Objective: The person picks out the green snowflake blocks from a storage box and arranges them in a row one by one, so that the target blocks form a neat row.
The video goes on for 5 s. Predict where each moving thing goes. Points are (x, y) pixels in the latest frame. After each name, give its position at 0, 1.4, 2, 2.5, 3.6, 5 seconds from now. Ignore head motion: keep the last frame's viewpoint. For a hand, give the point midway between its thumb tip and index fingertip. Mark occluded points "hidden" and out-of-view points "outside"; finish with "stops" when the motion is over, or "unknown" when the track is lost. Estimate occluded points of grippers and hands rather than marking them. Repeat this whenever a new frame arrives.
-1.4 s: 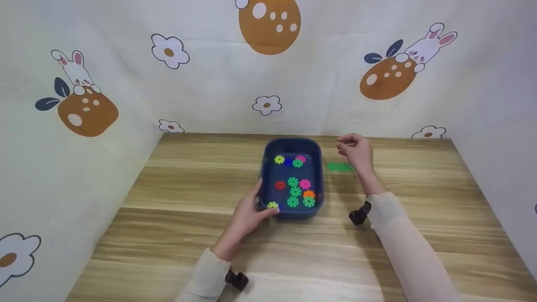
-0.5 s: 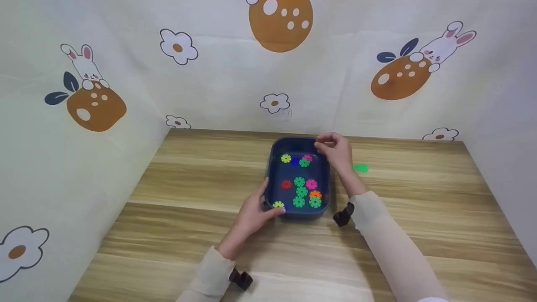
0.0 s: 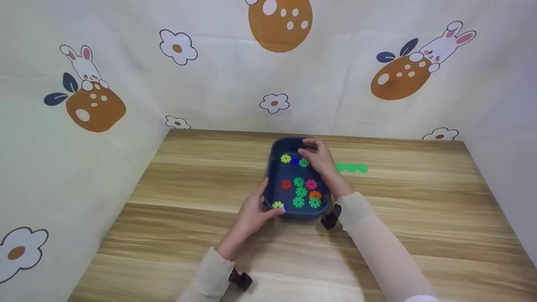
green snowflake block: (304, 163) (282, 185) (281, 189) (283, 189) (286, 172) (354, 154)
right hand: (299, 148) (281, 182) (277, 189) (279, 186) (285, 169) (356, 153)

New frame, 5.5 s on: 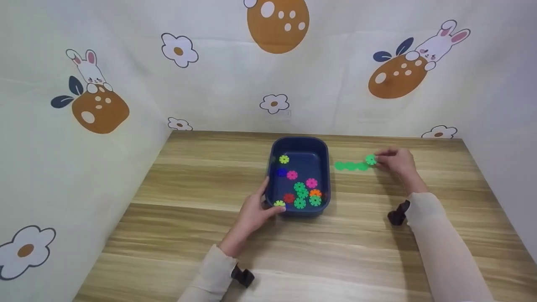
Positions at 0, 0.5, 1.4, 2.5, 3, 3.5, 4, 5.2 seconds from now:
green snowflake block: (300, 186) (300, 186) (300, 186) (300, 186) (295, 191) (294, 190) (291, 187) (321, 149)
right hand: (371, 159) (375, 165) (367, 159) (289, 172) (290, 193) (289, 194) (288, 186) (320, 148)

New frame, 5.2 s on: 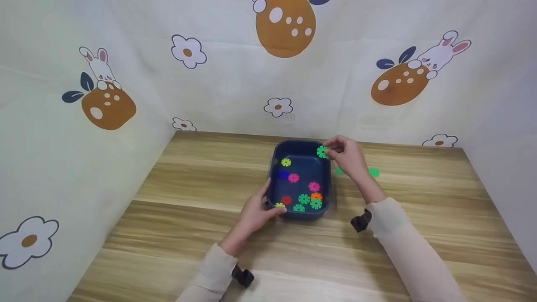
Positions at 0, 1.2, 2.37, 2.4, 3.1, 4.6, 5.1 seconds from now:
green snowflake block: (323, 152) (389, 159) (385, 174) stops
green snowflake block: (304, 199) (304, 199) (304, 199) (304, 199) (304, 199) (292, 209) (291, 209)
right hand: (322, 152) (390, 159) (386, 175) (387, 175) (369, 157) (290, 211) (285, 213)

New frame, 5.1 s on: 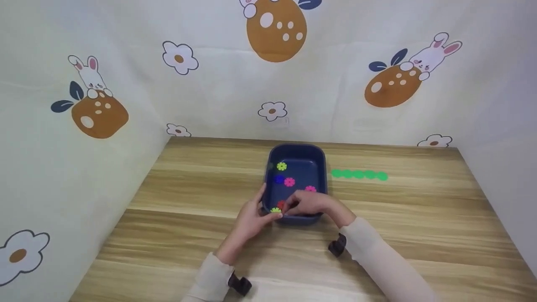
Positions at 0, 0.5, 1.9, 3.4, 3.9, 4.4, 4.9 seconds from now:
green snowflake block: (287, 214) (286, 213) (295, 179) (326, 160) (339, 158) (358, 155) (381, 159)
right hand: (281, 218) (284, 214) (292, 178) (324, 159) (338, 156) (358, 153) (380, 160)

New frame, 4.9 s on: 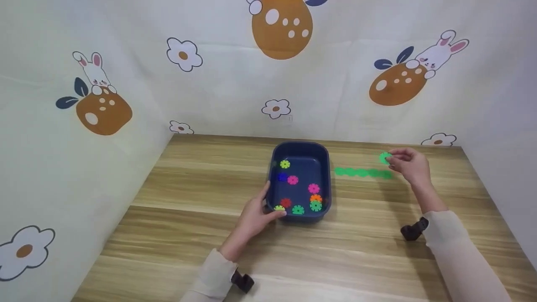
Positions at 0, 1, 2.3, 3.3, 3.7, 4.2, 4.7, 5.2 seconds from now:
green snowflake block: (385, 158) (397, 176) hidden (396, 177) stops
green snowflake block: (298, 210) (298, 210) (298, 210) (298, 210) (295, 210) (291, 212) (288, 209) (292, 194)
right hand: (384, 158) (397, 178) (369, 158) (293, 193) (293, 210) (291, 214) (286, 208) (289, 192)

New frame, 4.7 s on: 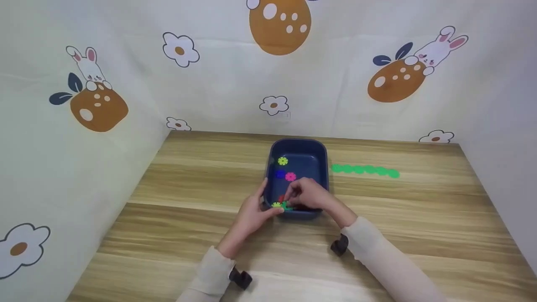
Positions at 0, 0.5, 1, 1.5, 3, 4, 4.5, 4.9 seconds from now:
green snowflake block: (285, 206) (289, 191) (306, 174) (324, 159) (392, 155) (407, 175) stops
right hand: (284, 205) (287, 189) (305, 171) (325, 159) (393, 155) (408, 176) (407, 177) (406, 170)

